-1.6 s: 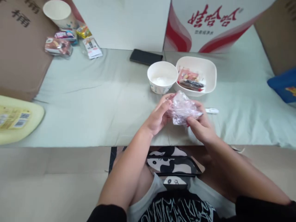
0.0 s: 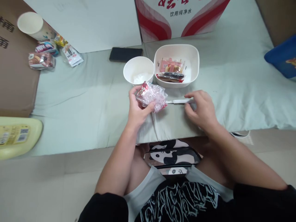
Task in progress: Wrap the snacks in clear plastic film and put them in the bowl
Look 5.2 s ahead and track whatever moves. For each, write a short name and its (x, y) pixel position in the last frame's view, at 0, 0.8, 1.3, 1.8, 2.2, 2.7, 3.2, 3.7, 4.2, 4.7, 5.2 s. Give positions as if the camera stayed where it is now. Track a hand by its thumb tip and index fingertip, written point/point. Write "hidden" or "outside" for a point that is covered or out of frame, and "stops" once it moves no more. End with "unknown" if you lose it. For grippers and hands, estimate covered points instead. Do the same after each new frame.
white utility knife: (184, 101) (175, 101) (170, 107) (183, 101) (182, 100) (185, 100) stops
red snack packets: (152, 97) (161, 100) (160, 98) (155, 100) (166, 110) (172, 115) (172, 114) (171, 114) (167, 112) (175, 110) (177, 108)
clear plastic film: (152, 97) (161, 101) (160, 99) (155, 100) (166, 108) (165, 108) (167, 114) (169, 118) (164, 119) (158, 116) (158, 110)
left hand: (157, 104)/(141, 86) (159, 109)/(155, 92) (161, 105)/(148, 90) (157, 108)/(140, 91) (162, 109)/(158, 105) (141, 99)/(143, 97) (143, 107)/(141, 104) (143, 97)/(136, 97) (155, 119)/(153, 121) (146, 111)/(147, 112) (145, 108)/(145, 110)
right hand: (186, 104)/(183, 99) (176, 109)/(173, 107) (171, 112)/(172, 110) (185, 104)/(183, 100) (188, 104)/(181, 99) (187, 111)/(187, 112) (183, 117)/(180, 109) (171, 141)/(171, 140) (173, 123)/(166, 113) (172, 118)/(169, 103) (173, 115)/(175, 102)

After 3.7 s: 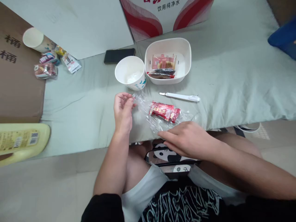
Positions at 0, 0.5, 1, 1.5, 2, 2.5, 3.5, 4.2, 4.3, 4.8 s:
red snack packets: (165, 112) (161, 110) (168, 108) (170, 106) (176, 101) (211, 56) (182, 60) stops
clear plastic film: (162, 116) (158, 118) (149, 114) (148, 108) (150, 103) (159, 106) (146, 126) (168, 109) (167, 109) (163, 116)
left hand: (134, 97)/(128, 98) (149, 117)/(147, 120) (136, 110)/(138, 112) (136, 107)/(136, 109) (135, 106)/(135, 108) (134, 104)/(133, 106) (129, 107)/(132, 118) (136, 100)/(139, 98) (138, 100)/(140, 96) (133, 100)/(132, 99)
right hand: (165, 139)/(165, 138) (168, 121)/(161, 111) (166, 115)/(163, 100) (167, 113)/(169, 99) (173, 105)/(169, 97) (204, 60)/(212, 40) (158, 120)/(158, 108) (197, 89)/(199, 84) (195, 89)/(202, 80) (190, 91)/(193, 90)

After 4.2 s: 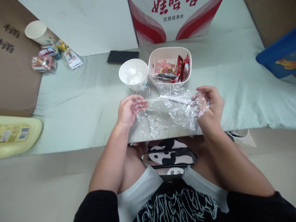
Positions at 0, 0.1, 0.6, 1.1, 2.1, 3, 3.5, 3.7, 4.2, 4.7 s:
clear plastic film: (169, 111) (168, 111) (163, 118) (169, 118) (140, 151) (152, 144) (166, 126) (172, 116) (170, 117) (163, 121)
left hand: (138, 101)/(141, 99) (140, 101)/(142, 97) (136, 101)/(135, 99) (140, 108)/(131, 105) unknown
right hand: (196, 94)/(198, 90) (195, 94)/(201, 86) (189, 95)/(192, 95) (194, 97)/(197, 94) (160, 134)/(149, 139) (160, 125)/(162, 118) (180, 101)/(184, 102) (187, 96)/(188, 98) (174, 107)/(175, 106) (181, 102)/(176, 107)

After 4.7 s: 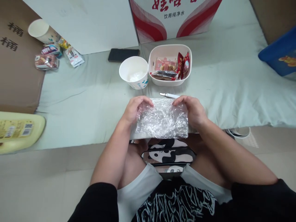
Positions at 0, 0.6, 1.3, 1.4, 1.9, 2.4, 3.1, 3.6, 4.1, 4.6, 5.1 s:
clear plastic film: (162, 118) (166, 109) (162, 107) (164, 110) (166, 118) (167, 104) (164, 104) (136, 61) hidden hidden hidden
left hand: (147, 98)/(151, 106) (156, 105)/(154, 102) (149, 101)/(148, 98) (146, 99)/(145, 100) (158, 112)/(155, 98) (166, 109)/(163, 104) (170, 110)/(163, 101) (129, 73)/(130, 67) (138, 75)/(138, 75) (94, 77)/(93, 75) (92, 65)/(86, 62)
right hand: (180, 99)/(175, 105) (174, 103)/(177, 94) (178, 102)/(176, 99) (181, 101)/(178, 101) (178, 104)/(177, 99) (167, 114)/(168, 113) (169, 104)/(171, 105) (173, 99)/(171, 100) (169, 97)/(167, 99) (156, 111)/(154, 112) (149, 118)/(148, 122)

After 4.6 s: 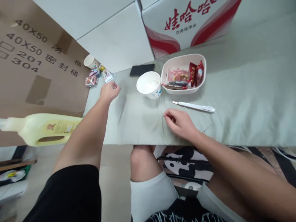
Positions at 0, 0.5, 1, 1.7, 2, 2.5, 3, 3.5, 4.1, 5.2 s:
white utility knife: (195, 107) (195, 107) (195, 107) (195, 107) (188, 104) (190, 103) (169, 114) (191, 112) (198, 108) (198, 108)
white snack packets: (107, 75) (107, 74) (115, 92) (169, 120) (161, 118) (156, 114) (156, 115) (148, 112) (154, 116) (172, 121)
clear plastic film: (107, 75) (107, 74) (115, 92) (169, 120) (161, 118) (156, 114) (156, 115) (148, 112) (150, 115) (156, 135)
left hand: (119, 89)/(118, 88) (118, 79)/(115, 78) (123, 103)/(123, 101) (166, 114)/(161, 105) (165, 120)/(156, 103) (164, 117)/(165, 113) (164, 119)/(156, 113) (151, 114)/(138, 107) (152, 111)/(139, 102) (143, 119)/(152, 101)
right hand: (167, 118)/(165, 120) (161, 125)/(161, 129) (162, 127)/(160, 130) (174, 118)/(174, 116) (182, 114)/(179, 112) (186, 111)/(185, 112) (167, 121)/(175, 118) (191, 119)/(192, 119) (170, 128)/(165, 121) (166, 121)/(164, 115)

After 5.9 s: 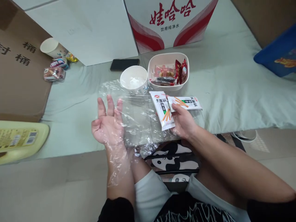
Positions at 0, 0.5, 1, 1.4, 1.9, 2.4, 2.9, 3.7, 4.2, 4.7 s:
white snack packets: (173, 107) (167, 108) (155, 109) (154, 106) (158, 101) (223, 67) (162, 71) (166, 72) stops
clear plastic film: (129, 123) (135, 120) (135, 121) (137, 121) (141, 124) (140, 121) (136, 119) (131, 133) (134, 138) (151, 123)
left hand: (100, 117)/(99, 100) (116, 115)/(119, 103) (117, 115)/(119, 104) (122, 116)/(124, 105) (118, 116)/(119, 107) (118, 117)/(117, 108) (119, 117)/(118, 109) (123, 123)/(125, 114) (114, 122)/(118, 113) (133, 100)/(135, 101)
right hand: (168, 103)/(160, 103) (171, 121)/(170, 126) (158, 112)/(172, 126) (152, 112)/(159, 97) (163, 110)/(160, 98) (213, 78)/(212, 50) (168, 77)/(164, 67) (150, 105)/(149, 92) (158, 120)/(160, 117) (172, 107)/(178, 104)

